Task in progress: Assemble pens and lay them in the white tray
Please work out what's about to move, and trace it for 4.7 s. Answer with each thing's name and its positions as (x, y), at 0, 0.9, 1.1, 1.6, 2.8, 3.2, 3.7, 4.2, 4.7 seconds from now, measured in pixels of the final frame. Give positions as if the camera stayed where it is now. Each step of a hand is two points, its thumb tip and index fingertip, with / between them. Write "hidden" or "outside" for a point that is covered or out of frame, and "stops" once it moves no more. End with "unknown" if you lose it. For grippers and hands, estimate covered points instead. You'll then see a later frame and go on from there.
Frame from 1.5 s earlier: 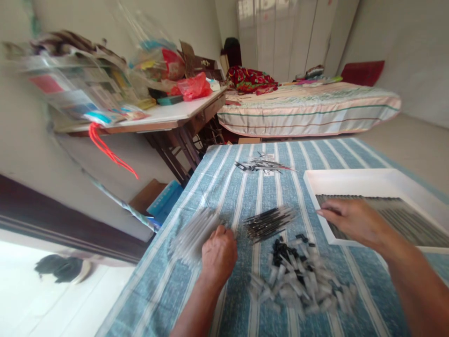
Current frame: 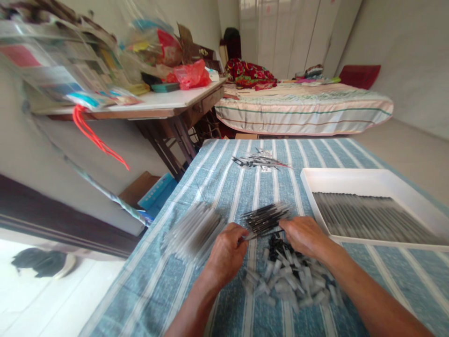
gray translucent pen: (242, 241) (245, 242) (246, 243) (250, 245) (255, 241) (261, 245) (262, 246) (264, 249) (266, 251)
left hand: (243, 242)/(251, 241) (248, 246)/(253, 248) (249, 246)/(253, 250) (254, 251)/(257, 255) (264, 242)/(259, 242) (269, 250)/(265, 248) (271, 250)/(269, 251) (271, 255)/(269, 257) (268, 257)/(269, 260)
right hand: (290, 230)/(287, 232) (289, 227)/(288, 230) (289, 228)/(287, 231) (290, 227)/(289, 228) (281, 234)/(279, 238) (273, 237)/(274, 235) (271, 241)/(271, 238) (272, 246)/(270, 245) (270, 245)/(279, 257)

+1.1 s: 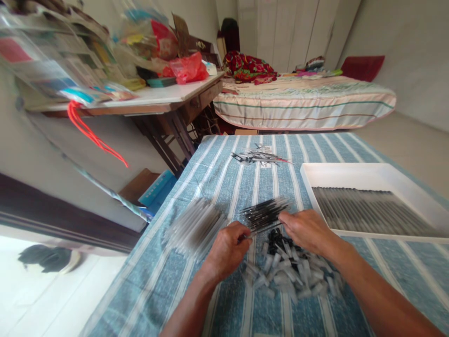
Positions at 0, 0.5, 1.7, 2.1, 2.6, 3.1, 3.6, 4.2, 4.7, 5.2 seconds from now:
gray translucent pen: (245, 238) (249, 239) (254, 236) (260, 239) (261, 241) (263, 244) stops
left hand: (248, 241)/(252, 244) (253, 245)/(256, 249) (262, 237)/(258, 236) (267, 244)/(264, 242) (270, 244)/(267, 245) (270, 249)/(268, 251) (266, 250)/(268, 253) stops
right hand: (288, 223)/(286, 225) (289, 221)/(288, 223) (280, 229)/(278, 232) (272, 232)/(272, 229) (269, 235)/(270, 233) (270, 240)/(269, 239) (269, 239)/(278, 251) (267, 240)/(276, 250) stops

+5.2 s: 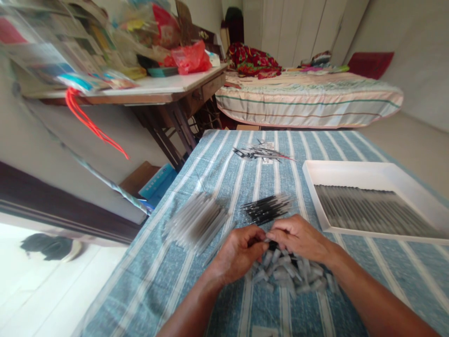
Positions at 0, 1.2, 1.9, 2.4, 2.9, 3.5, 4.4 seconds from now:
gray translucent pen: (265, 242) (265, 236) (240, 227) (235, 219) (235, 219) (242, 221) (247, 219)
left hand: (267, 246)/(268, 249) (263, 238)/(267, 242) (248, 217)/(242, 220) (233, 210)/(231, 209) (230, 210)/(227, 211) (237, 211)/(232, 213) (247, 213)/(243, 214)
right hand: (267, 238)/(277, 247) (272, 229)/(284, 241) (282, 257)/(282, 261) (271, 244)/(274, 246) (268, 235)/(270, 236) (266, 235)/(270, 235) (266, 229)/(271, 237)

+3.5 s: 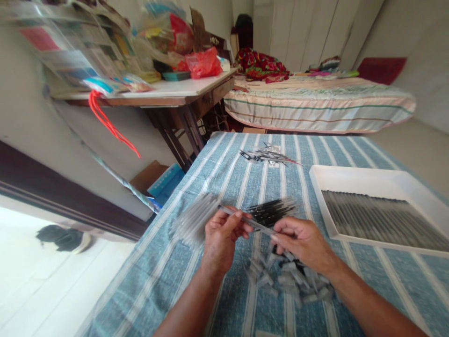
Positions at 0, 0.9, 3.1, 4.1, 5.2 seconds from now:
gray translucent pen: (249, 222) (254, 220) (402, 220) hidden hidden
left hand: (244, 212)/(239, 214) (254, 214)/(250, 216) unknown
right hand: (272, 237)/(276, 238) (273, 232)/(277, 239) (389, 213)/(388, 219) (383, 209)/(382, 212) (290, 220)/(290, 223)

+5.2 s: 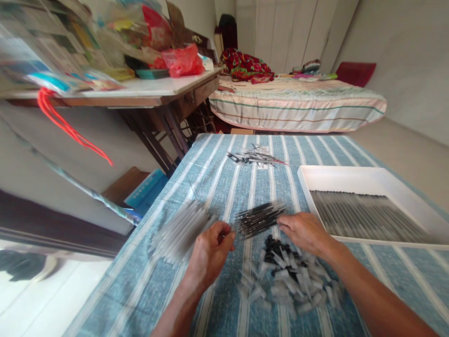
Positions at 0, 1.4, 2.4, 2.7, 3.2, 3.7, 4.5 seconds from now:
gray translucent pen: (226, 236) (234, 242) (238, 244) (239, 244) (246, 247) (240, 237) (257, 246)
thin black ink refill: hidden (266, 230) (268, 230) (267, 231) (260, 240) hidden hidden
left hand: (235, 234)/(233, 238) (239, 243)/(242, 246) (243, 249)/(246, 252) (244, 250)/(246, 253) (254, 251)/(256, 251) (246, 239)/(245, 234) (259, 256)/(263, 243)
right hand: (282, 226)/(282, 228) (290, 222)/(289, 224) (291, 221)/(291, 222) (291, 221)/(290, 223) (276, 237)/(272, 243) (295, 224)/(297, 231) (272, 246)/(272, 245)

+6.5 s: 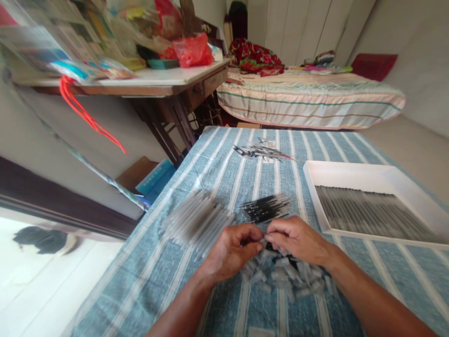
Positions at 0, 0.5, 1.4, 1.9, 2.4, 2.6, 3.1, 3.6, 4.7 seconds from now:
gray translucent pen: (262, 242) (259, 238) (261, 237) (260, 233) (264, 231) (252, 224) (245, 217) stops
right hand: (268, 238)/(272, 245) (262, 238)/(268, 241) (261, 237)/(268, 238) (262, 234)/(269, 237) (269, 226)/(279, 233) (281, 215)/(286, 223) (295, 229)/(293, 230) (294, 229)/(293, 232) (271, 241)/(276, 238)

